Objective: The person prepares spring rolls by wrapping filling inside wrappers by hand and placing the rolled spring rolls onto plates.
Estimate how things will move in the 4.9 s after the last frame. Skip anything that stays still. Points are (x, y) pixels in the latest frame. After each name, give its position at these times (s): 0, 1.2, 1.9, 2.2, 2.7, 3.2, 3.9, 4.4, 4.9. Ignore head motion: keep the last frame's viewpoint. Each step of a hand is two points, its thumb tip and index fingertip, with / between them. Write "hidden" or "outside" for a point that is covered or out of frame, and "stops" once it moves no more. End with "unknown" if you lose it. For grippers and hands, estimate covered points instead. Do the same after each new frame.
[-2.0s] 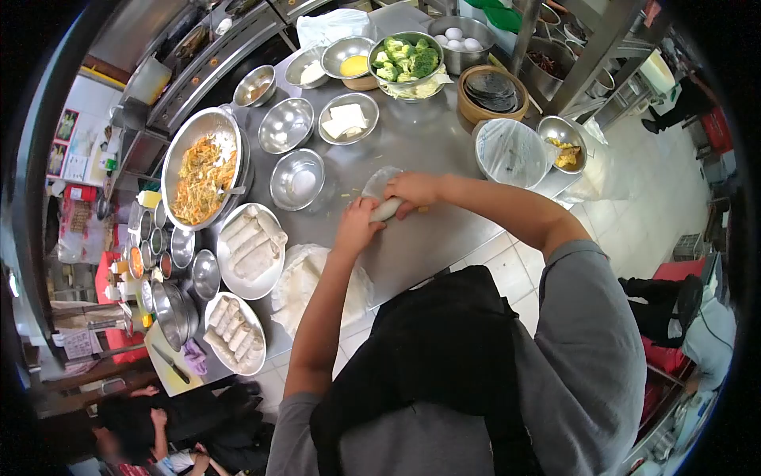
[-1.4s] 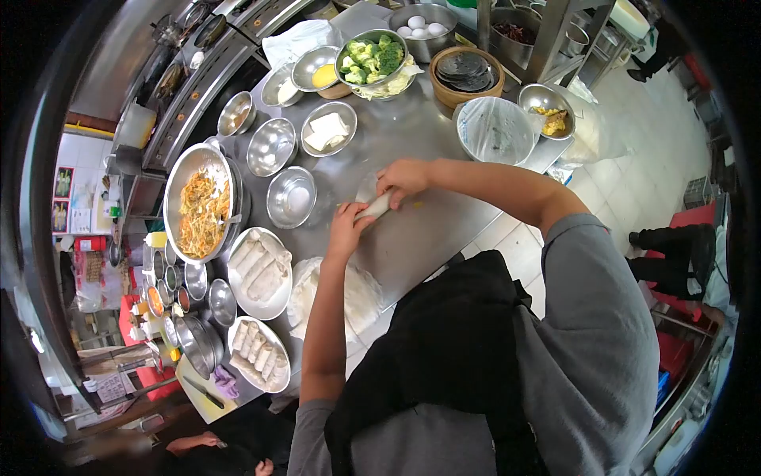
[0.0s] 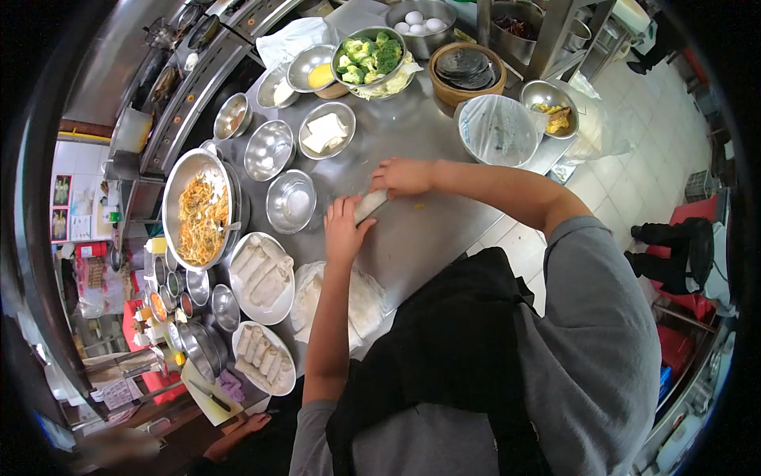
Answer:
freshly wrapped spring roll: (370, 205) (357, 186) (370, 204) (364, 214) (358, 220) (282, 322) (239, 348) (249, 325) (274, 295)
left hand: (372, 219)/(359, 199) (353, 205)/(340, 185) (348, 227)/(341, 213) (319, 264)/(315, 255) (335, 306)/(332, 298) (285, 354)/(292, 324) (280, 411)/(279, 405) (248, 370)/(235, 367) (254, 355)/(236, 346)
right hand: (391, 200)/(373, 193) (383, 182)/(368, 167) (396, 194)/(375, 172) (387, 220)/(357, 206) (362, 233)/(354, 222) (275, 330)/(282, 325) (245, 354)/(238, 346) (257, 330)/(251, 316) (283, 310)/(279, 291)

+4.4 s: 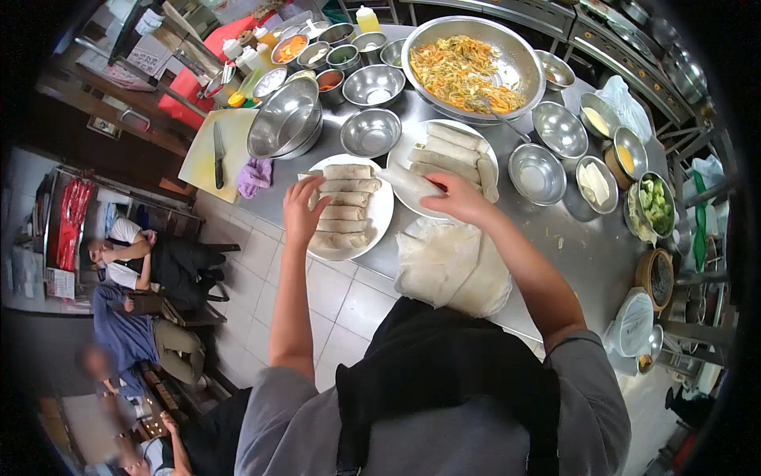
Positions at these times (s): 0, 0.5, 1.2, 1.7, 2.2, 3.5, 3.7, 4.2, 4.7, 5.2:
freshly wrapped spring roll: (411, 184) (474, 208) (379, 199) (324, 182) (331, 171) (348, 182) stops
left hand: (326, 200)/(321, 181) (347, 197)/(346, 170) (305, 212)/(299, 202) (299, 208)/(289, 194) (321, 183)/(318, 157) (327, 189)/(329, 162) (327, 190)/(329, 160) (372, 189)/(385, 159) (431, 191)/(441, 162) (428, 195)/(436, 171)
right hand: (422, 202)/(421, 182) (475, 229)/(479, 210) (389, 217)/(387, 194) (336, 194)/(329, 172) (342, 182)/(337, 162) (451, 194)/(456, 175) (452, 196)/(456, 176) (453, 197)/(453, 179) (452, 194)/(451, 179) (455, 200)/(450, 179)

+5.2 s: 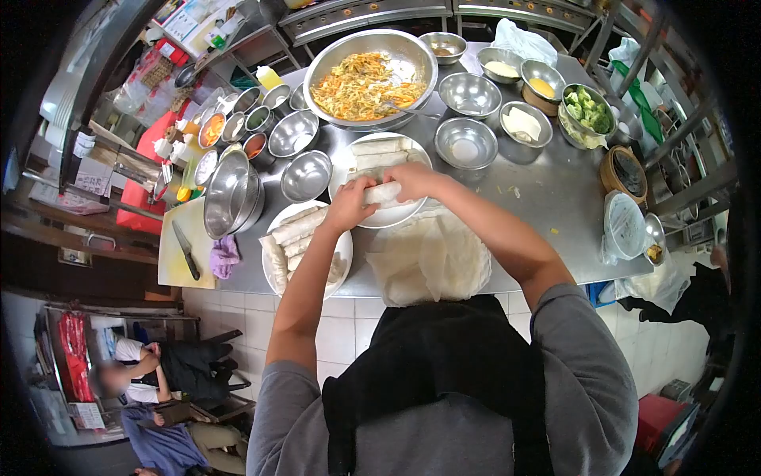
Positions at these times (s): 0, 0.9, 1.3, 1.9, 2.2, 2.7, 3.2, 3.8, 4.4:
torn spring roll with filling showing: hidden (388, 186) (388, 183) (393, 177) (457, 170) (534, 206) stops
left hand: (375, 208)/(372, 184) (371, 198)/(368, 181) (372, 196)/(371, 183) (374, 176)/(378, 172) (433, 171)/(437, 169) (520, 204)/(508, 202) (453, 232)/(446, 221) (433, 274)/(420, 258) (444, 286)/(438, 273)
right hand: (400, 202)/(389, 185) (397, 191)/(393, 188) (390, 174)/(388, 181) (409, 160)/(405, 166) (474, 146)/(471, 165) (548, 200)/(549, 204) (514, 200)/(517, 188) (434, 239)/(433, 237) (387, 208)/(373, 200)

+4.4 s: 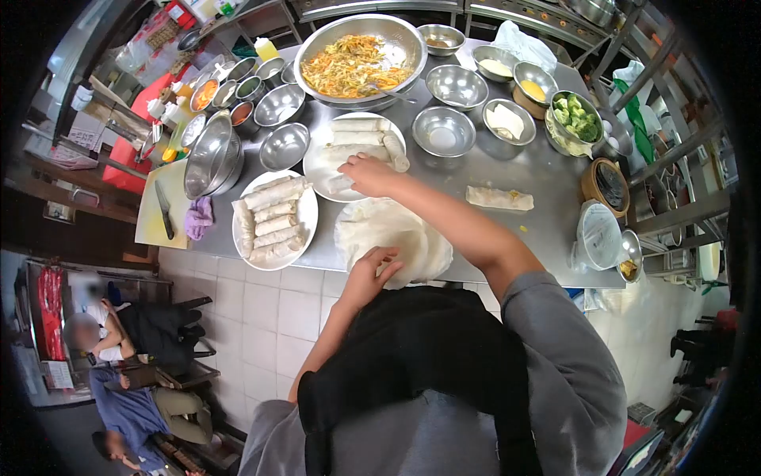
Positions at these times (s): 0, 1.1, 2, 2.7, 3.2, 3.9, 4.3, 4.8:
pale spring roll: (346, 181) (317, 197) (267, 208) stops
pale spring roll: (396, 151) (396, 151) (396, 151) (393, 148) (402, 148) (302, 227) (270, 221) (273, 222)
left hand: (400, 265)/(396, 252) (293, 208)/(290, 193) (256, 217)/(249, 205) (320, 169)/(313, 156) (355, 173)/(351, 161) (286, 244)/(278, 225) (258, 235)/(251, 217) (259, 235)/(250, 219)
right hand: (355, 184)/(343, 175) (321, 203)/(320, 204) (282, 208)/(272, 199) (386, 160)/(401, 141) (400, 148)/(402, 149) (314, 236)/(304, 218) (280, 228)/(275, 215) (284, 227)/(279, 214)

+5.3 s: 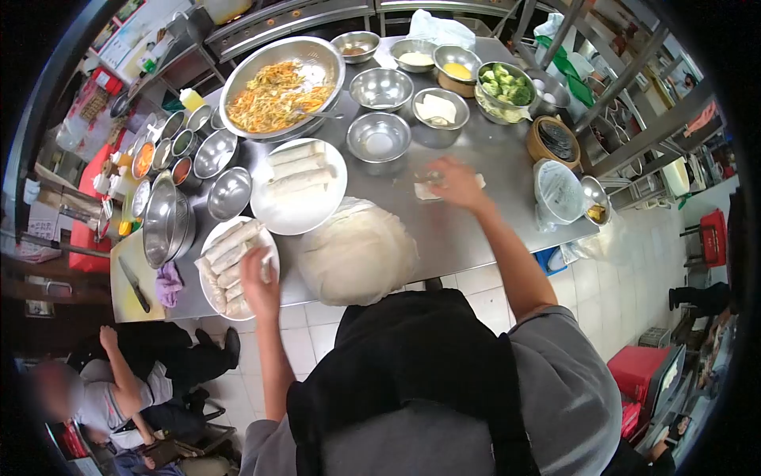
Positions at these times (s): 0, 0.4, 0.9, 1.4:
torn spring roll with filling showing: (448, 187) (447, 188) (454, 182) (442, 160)
left hand: (271, 262)/(266, 248) (432, 203)/(429, 179) (435, 196)/(435, 178) (421, 196)/(416, 179)
right hand: (430, 192)/(427, 170) (471, 197)/(464, 174) (477, 188)/(474, 172) (462, 167)/(461, 149)

